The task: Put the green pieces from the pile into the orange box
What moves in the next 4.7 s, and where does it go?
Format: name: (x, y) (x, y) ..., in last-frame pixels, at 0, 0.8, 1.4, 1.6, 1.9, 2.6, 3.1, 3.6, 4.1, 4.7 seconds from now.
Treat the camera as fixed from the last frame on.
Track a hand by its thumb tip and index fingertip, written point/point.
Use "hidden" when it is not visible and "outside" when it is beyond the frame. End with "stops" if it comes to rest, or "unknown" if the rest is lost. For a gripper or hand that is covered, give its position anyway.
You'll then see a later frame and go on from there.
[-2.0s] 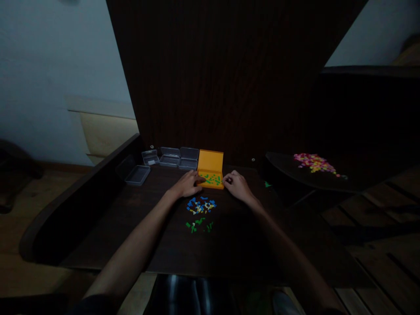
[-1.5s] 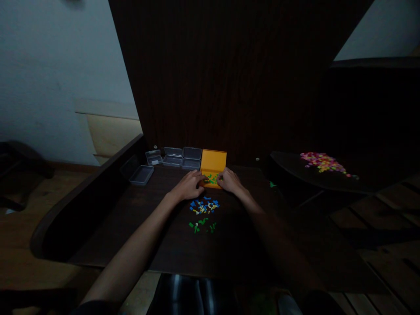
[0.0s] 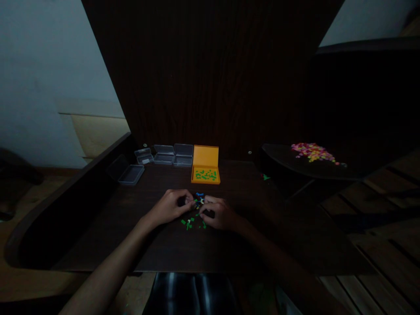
small green plastic piece: (195, 202) (197, 180) (199, 172) (200, 171) (201, 171) hidden hidden hidden hidden hidden
small green plastic piece: hidden hidden hidden hidden hidden (216, 182) (215, 170) (213, 171) (214, 170) (217, 170)
left hand: (194, 203)/(192, 205) (196, 182)/(198, 180) (198, 170)/(198, 170) (197, 170)/(199, 171) (198, 169)/(199, 171) (191, 173)/(194, 173) (192, 179)/(197, 176) (192, 182)/(197, 179) (192, 182)/(197, 180) (193, 183)/(197, 182)
right hand: (202, 215)/(201, 216) (198, 215)/(198, 215) (197, 216)/(197, 215) (197, 217)/(198, 216) (198, 217)/(198, 217) (216, 182)/(215, 185) (217, 169)/(216, 172) (215, 170)/(214, 172) (216, 169)/(214, 170) (219, 169)/(217, 171)

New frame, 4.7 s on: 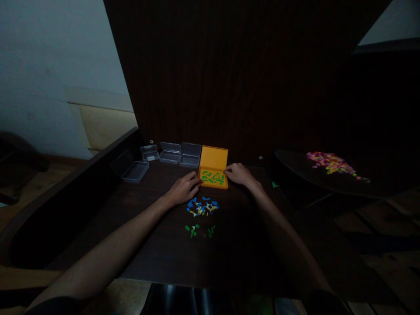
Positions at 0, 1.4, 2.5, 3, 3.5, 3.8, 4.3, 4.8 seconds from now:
left hand: (199, 185)/(203, 185) (197, 185)/(201, 177) (195, 183)/(199, 179) (196, 185)/(201, 180) (197, 187)/(203, 184) (197, 188)/(204, 186) (196, 189)/(202, 188) (193, 193)/(198, 193)
right hand: (227, 172)/(224, 174) (227, 174)/(220, 170) (220, 225)/(216, 227) (219, 228)/(216, 227) (218, 220)/(212, 218) (202, 241)/(196, 226) (198, 238)/(196, 220) (200, 240)/(197, 227)

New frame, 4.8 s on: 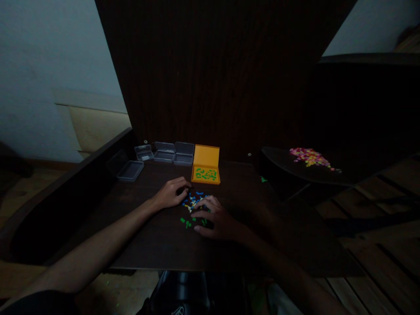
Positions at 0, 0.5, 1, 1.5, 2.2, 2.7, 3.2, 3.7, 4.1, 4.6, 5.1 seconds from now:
left hand: (187, 189)/(191, 189) (187, 192)/(190, 194) (189, 194)/(190, 196) (195, 217)/(196, 215) (202, 232)/(203, 224) (205, 228)/(204, 229) (205, 228)/(203, 229) (205, 229)/(203, 230) (206, 230)/(205, 232) (206, 221)/(207, 224) (198, 213)/(204, 212)
right hand: (194, 231)/(192, 219) (189, 234)/(182, 226) (195, 234)/(187, 230) (209, 220)/(205, 218) (215, 226)/(211, 223) (214, 230)/(209, 225) (214, 227)/(208, 223) (214, 226)/(207, 222) (211, 223)/(209, 220) (212, 223)/(209, 221) (213, 219)/(210, 218)

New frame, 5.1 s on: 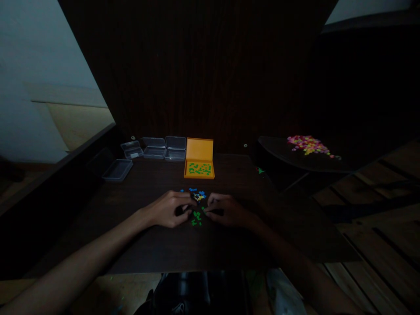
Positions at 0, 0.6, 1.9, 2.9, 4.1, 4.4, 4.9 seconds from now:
small green plastic piece: (204, 209) (203, 209) (203, 210) (206, 214) stops
left hand: (191, 211)/(198, 209) (195, 228)/(200, 230) (188, 224)/(195, 217) (193, 219)/(196, 218) (192, 217)/(188, 214) (193, 217)/(189, 214) (189, 218)/(189, 217)

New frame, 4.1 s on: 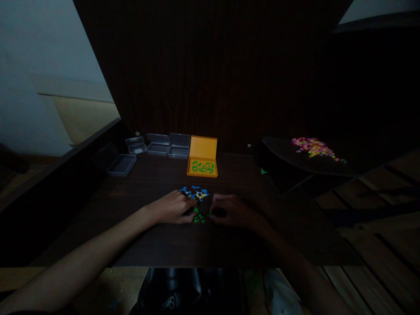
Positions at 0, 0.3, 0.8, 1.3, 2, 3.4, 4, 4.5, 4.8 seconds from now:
small green plastic piece: hidden hidden hidden hidden (198, 214) (198, 212) (193, 179) (202, 169) (199, 169)
left hand: (194, 214)/(190, 211) (195, 214)/(191, 211) (192, 215)/(191, 215) (194, 214)/(198, 210) (197, 216)/(196, 215) (198, 214)/(193, 215) (195, 180)/(194, 179) (200, 172)/(200, 171) (198, 173)/(198, 174)

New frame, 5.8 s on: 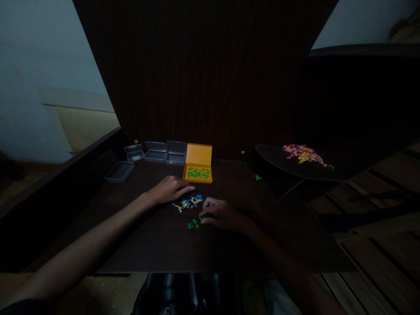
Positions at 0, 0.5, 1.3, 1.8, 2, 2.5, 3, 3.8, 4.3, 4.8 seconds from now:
left hand: (194, 189)/(188, 194) (194, 207)/(187, 212) (195, 208)/(187, 212) (195, 209)/(188, 212) (195, 211)/(189, 215) (191, 224)/(196, 225) (195, 219)/(194, 221) (193, 221)/(194, 226) (192, 226)/(199, 216) (197, 229)/(195, 219)

